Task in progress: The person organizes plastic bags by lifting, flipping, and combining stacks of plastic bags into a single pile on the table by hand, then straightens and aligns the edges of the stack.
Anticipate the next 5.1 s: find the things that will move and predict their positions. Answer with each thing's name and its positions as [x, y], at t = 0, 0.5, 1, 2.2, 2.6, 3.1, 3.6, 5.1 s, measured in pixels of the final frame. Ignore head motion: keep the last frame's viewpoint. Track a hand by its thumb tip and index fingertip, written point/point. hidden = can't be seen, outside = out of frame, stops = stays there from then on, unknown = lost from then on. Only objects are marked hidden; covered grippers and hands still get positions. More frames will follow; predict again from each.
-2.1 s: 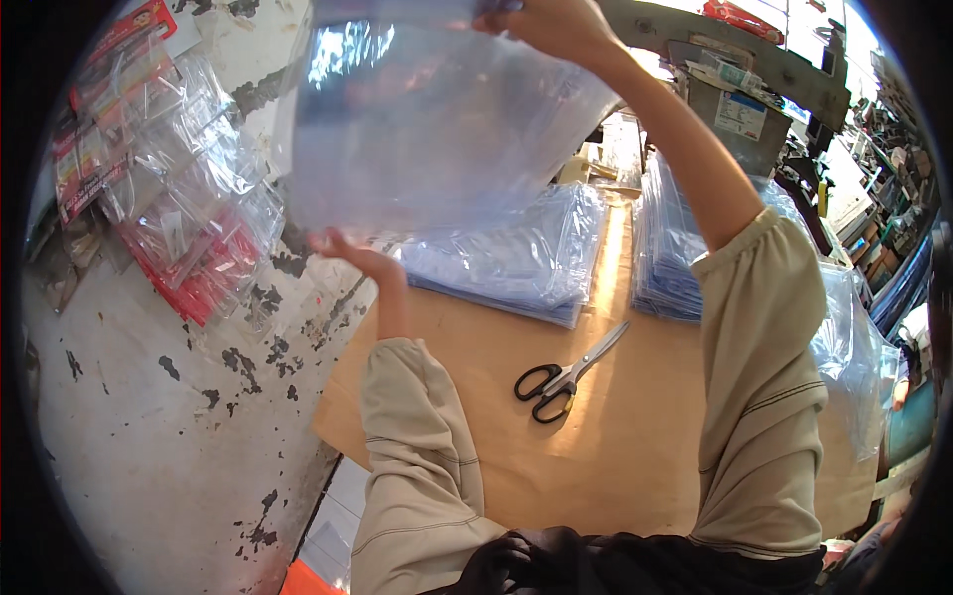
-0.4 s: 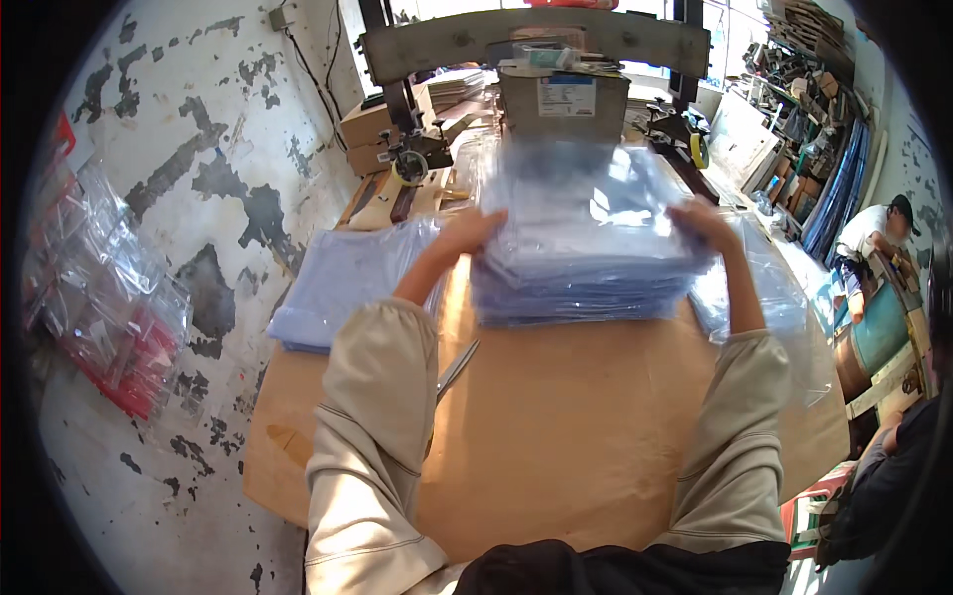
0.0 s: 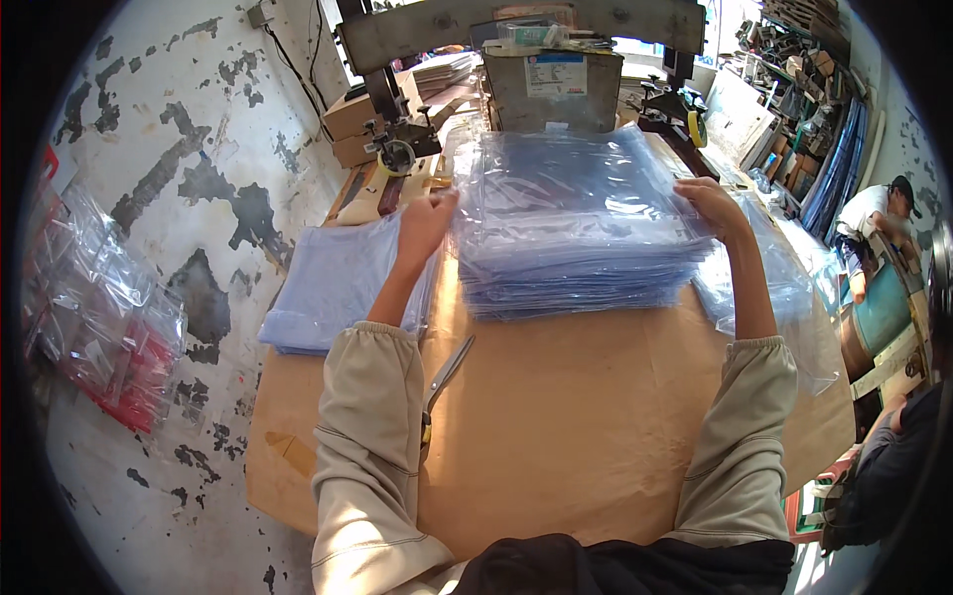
bundle of clear plastic bags: [573, 190] [561, 195] [551, 191] stops
bundle of clear plastic bags: [345, 280] [345, 280] [345, 280] [345, 280] [335, 287] [347, 282] [346, 283] [262, 256]
left hand: [454, 193]/[447, 200] [421, 187]/[458, 191] [548, 290]/[561, 254] [402, 347]/[373, 305] [382, 329]/[366, 299] [353, 307]/[350, 301] [349, 306]/[347, 301] [295, 309]/[244, 345]
right hand: [675, 184]/[671, 193] [704, 163]/[664, 193] [604, 279]/[618, 224] [435, 322]/[440, 298] [426, 302]/[419, 276] [439, 301]/[434, 279] [421, 311]/[428, 290] [256, 201]/[248, 183]

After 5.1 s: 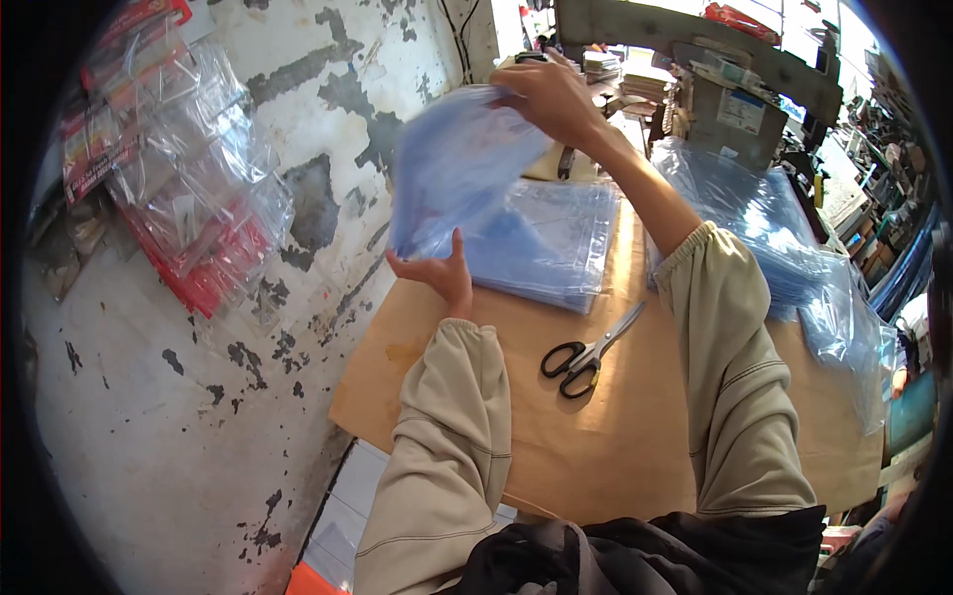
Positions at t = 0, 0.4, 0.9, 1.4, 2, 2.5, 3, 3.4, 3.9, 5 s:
bundle of clear plastic bags: [459, 164] [510, 104] [747, 106] [733, 208] [728, 203] [731, 196] stops
bundle of clear plastic bags: [536, 238] [536, 238] [536, 238] [536, 238] [536, 238] [536, 238] [518, 230] [515, 225] [476, 160] [762, 313]
left hand: [459, 229]/[387, 249] [487, 233]/[430, 227] [687, 111]/[658, 111] [665, 178]/[637, 190] [657, 165]/[678, 181] [534, 318]/[537, 257] [548, 279]/[549, 254] [538, 267]/[529, 240] [434, 221]/[386, 211] [685, 366]/[666, 298]
right hand: [499, 106]/[494, 87] outside [827, 103]/[825, 88] [785, 194]/[792, 212] [822, 202]/[800, 219] [709, 257]/[697, 234] [601, 279]/[585, 219] [585, 239]/[568, 227] [533, 111]/[538, 92] [835, 385]/[839, 361]

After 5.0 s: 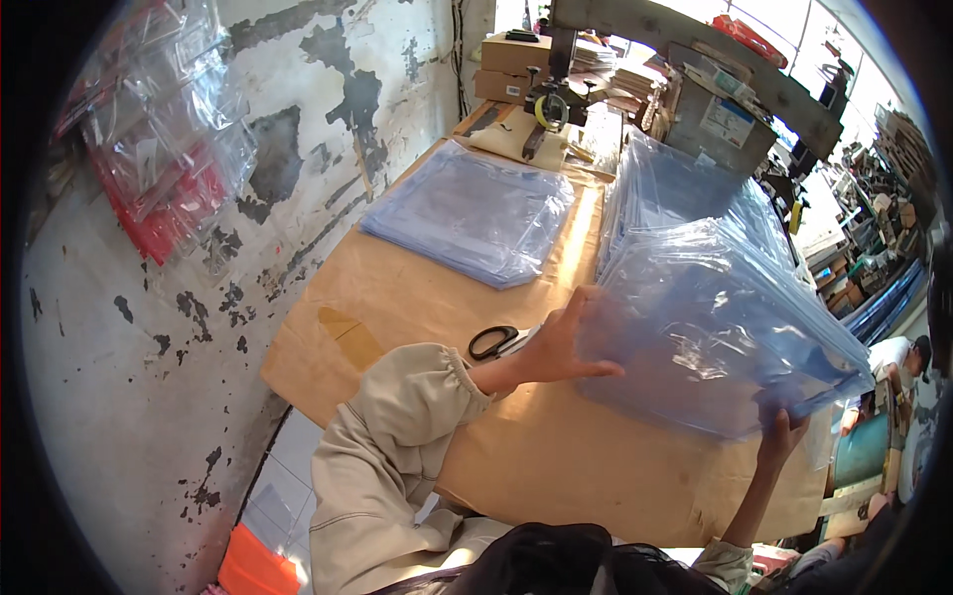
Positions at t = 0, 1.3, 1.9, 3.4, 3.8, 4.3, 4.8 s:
bundle of clear plastic bags: [715, 327] [745, 213] [760, 223] [712, 209] stops
left hand: [623, 367]/[612, 295] [638, 154]/[634, 165] [606, 153]/[606, 144] [661, 164]/[649, 134] [664, 169]/[650, 139] [665, 171]/[652, 140] [628, 149]/[618, 116]
right hand: [784, 413]/[791, 390] [778, 232]/[775, 242] [784, 256]/[782, 233] [721, 189]/[739, 181] [723, 190]/[741, 184] [720, 194]/[740, 186] [730, 186]/[745, 174]

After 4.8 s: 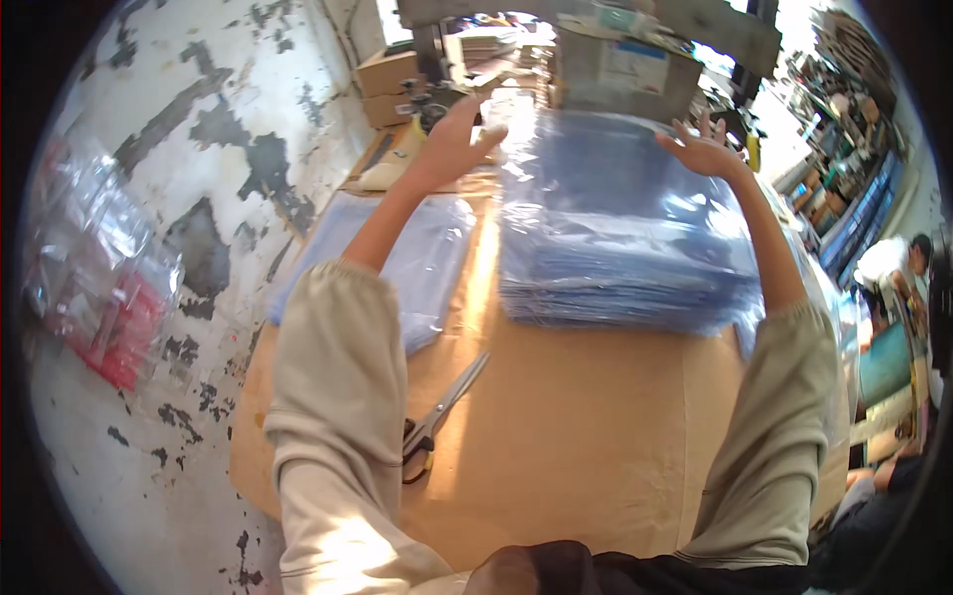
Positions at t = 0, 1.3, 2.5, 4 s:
bundle of clear plastic bags: [410, 260] [330, 302] [587, 406] [635, 177]
left hand: [505, 142]/[487, 104] [217, 311]/[237, 305] [437, 396]/[424, 348] [499, 144]/[526, 160]
right hand: [656, 138]/[674, 117] [414, 328]/[386, 323] [813, 366]/[837, 316] [771, 170]/[728, 202]

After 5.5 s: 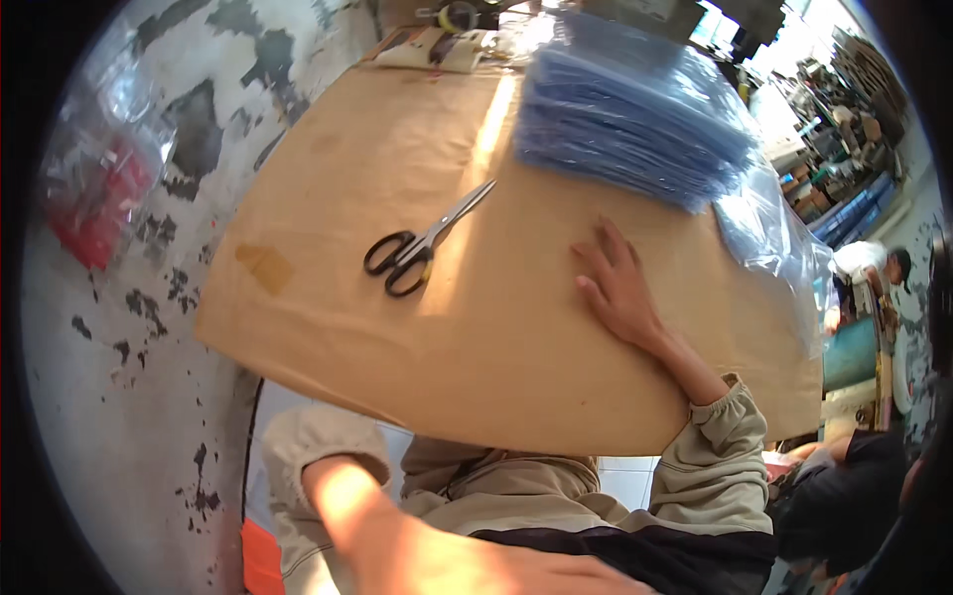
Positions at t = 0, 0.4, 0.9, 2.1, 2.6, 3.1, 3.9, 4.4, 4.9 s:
left hand: outside [318, 492]/[342, 385] [320, 299]/[294, 270] [440, 515]/[497, 493] [460, 532]/[497, 515] [449, 394]/[460, 394] [445, 362]/[451, 360] [448, 364]/[455, 364] [445, 361]/[447, 363]
right hand: [584, 285]/[585, 251] [609, 254]/[606, 221] [613, 143]/[606, 115] [592, 160]/[592, 128] [584, 170]/[585, 135] [588, 185]/[585, 158] [595, 164]/[580, 141] [594, 170]/[580, 144] [585, 178]/[573, 150]

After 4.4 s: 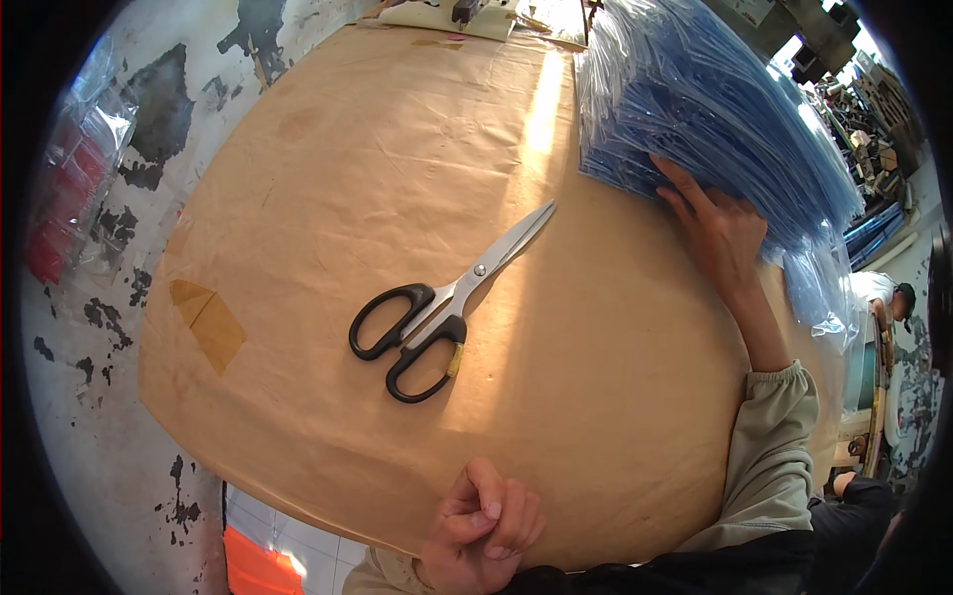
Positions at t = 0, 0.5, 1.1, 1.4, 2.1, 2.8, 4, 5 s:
tall stack of bluish plastic bags: [707, 134] [707, 134] [724, 144] [736, 129] [728, 132] [707, 130] [713, 119] [710, 134]
left hand: [485, 514]/[496, 513] [476, 501]/[479, 501] [512, 479]/[514, 483] [616, 357]/[614, 352] [574, 170]/[551, 126] [625, 172]/[550, 134] [606, 153]/[553, 115] [619, 126]/[589, 135]
right hand: [669, 191]/[661, 156] [655, 200]/[649, 162] [681, 175]/[653, 145] [698, 154]/[671, 123] [688, 165]/[660, 135] [682, 178]/[670, 166] [704, 128]/[730, 137] [671, 177]/[689, 187]

